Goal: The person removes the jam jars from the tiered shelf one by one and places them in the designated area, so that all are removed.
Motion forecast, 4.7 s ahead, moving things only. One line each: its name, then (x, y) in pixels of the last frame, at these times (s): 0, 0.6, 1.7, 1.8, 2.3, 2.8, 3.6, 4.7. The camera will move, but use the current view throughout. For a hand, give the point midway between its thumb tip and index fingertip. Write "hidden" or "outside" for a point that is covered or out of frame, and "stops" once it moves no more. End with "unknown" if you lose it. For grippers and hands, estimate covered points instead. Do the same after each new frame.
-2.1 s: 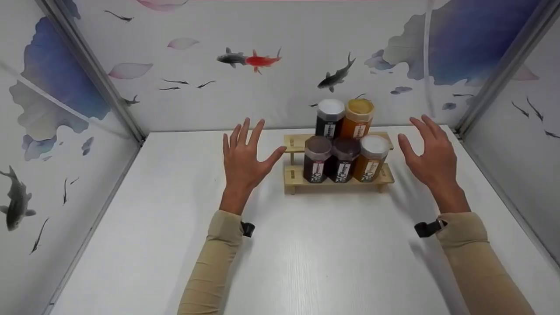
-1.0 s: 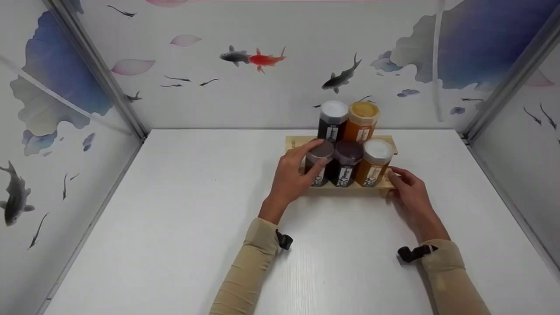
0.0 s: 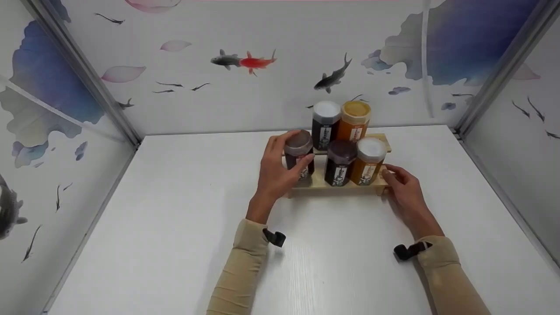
dark red jam jar with brown lid: (299, 154) (263, 153) stops
dark purple jam jar with dark lid: (339, 163) (339, 163) (339, 163) (339, 163) (339, 163) (339, 163) (339, 164) (295, 147)
left hand: (310, 145) (275, 142) (267, 147) (267, 147) (267, 147) (280, 138) (348, 165) (304, 142)

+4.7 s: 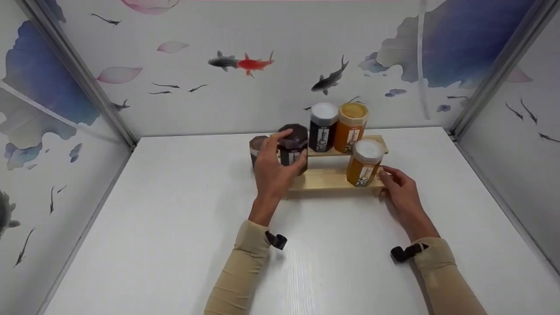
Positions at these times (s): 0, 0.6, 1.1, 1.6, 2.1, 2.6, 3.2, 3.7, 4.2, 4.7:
dark purple jam jar with dark lid: (293, 149) (240, 138) (233, 155) (237, 158) stops
left hand: (302, 144) (249, 133) (241, 149) (245, 153) (246, 154) (269, 140) (353, 156) (375, 162) stops

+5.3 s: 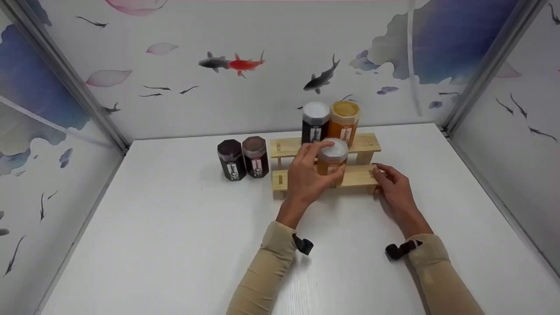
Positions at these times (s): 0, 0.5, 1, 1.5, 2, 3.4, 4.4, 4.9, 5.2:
amber jam jar with white lid: (332, 162) (277, 160) (253, 166) (259, 175) stops
black jam jar with white lid: (315, 125) (315, 125) (315, 125) (315, 125) (315, 125) (316, 125) (295, 142) (265, 144) (250, 148)
left hand: (341, 157) (287, 151) (261, 157) (268, 167) (270, 169) (322, 122) (304, 136) (273, 137) (257, 141)

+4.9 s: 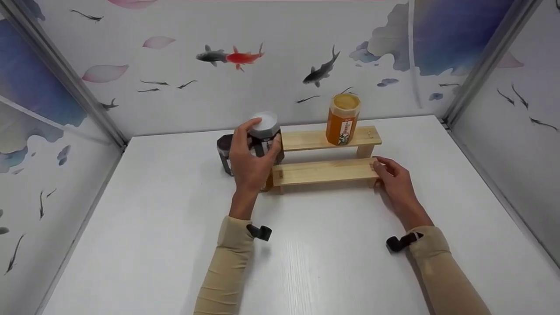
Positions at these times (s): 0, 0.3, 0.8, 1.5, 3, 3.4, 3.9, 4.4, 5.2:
black jam jar with white lid: (265, 138) (250, 143) (225, 154) (229, 172) (235, 173) stops
orange jam jar with yellow lid: (343, 119) (343, 119) (343, 119) (343, 119) (343, 119) (343, 119) (343, 119) (344, 119) (336, 138)
left hand: (273, 131) (257, 135) (232, 144) (237, 161) (255, 156) (304, 144) (342, 125) (351, 118) (343, 137)

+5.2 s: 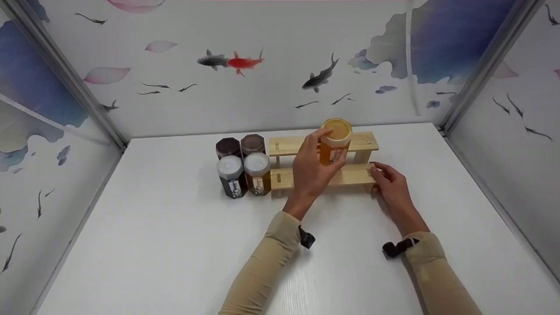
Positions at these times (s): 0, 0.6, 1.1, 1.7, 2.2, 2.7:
orange jam jar with yellow lid: (333, 144) (289, 142) (241, 141) (199, 148) (198, 164) (207, 179)
left hand: (340, 142) (294, 140) (246, 138) (203, 143) (203, 156) (214, 170)

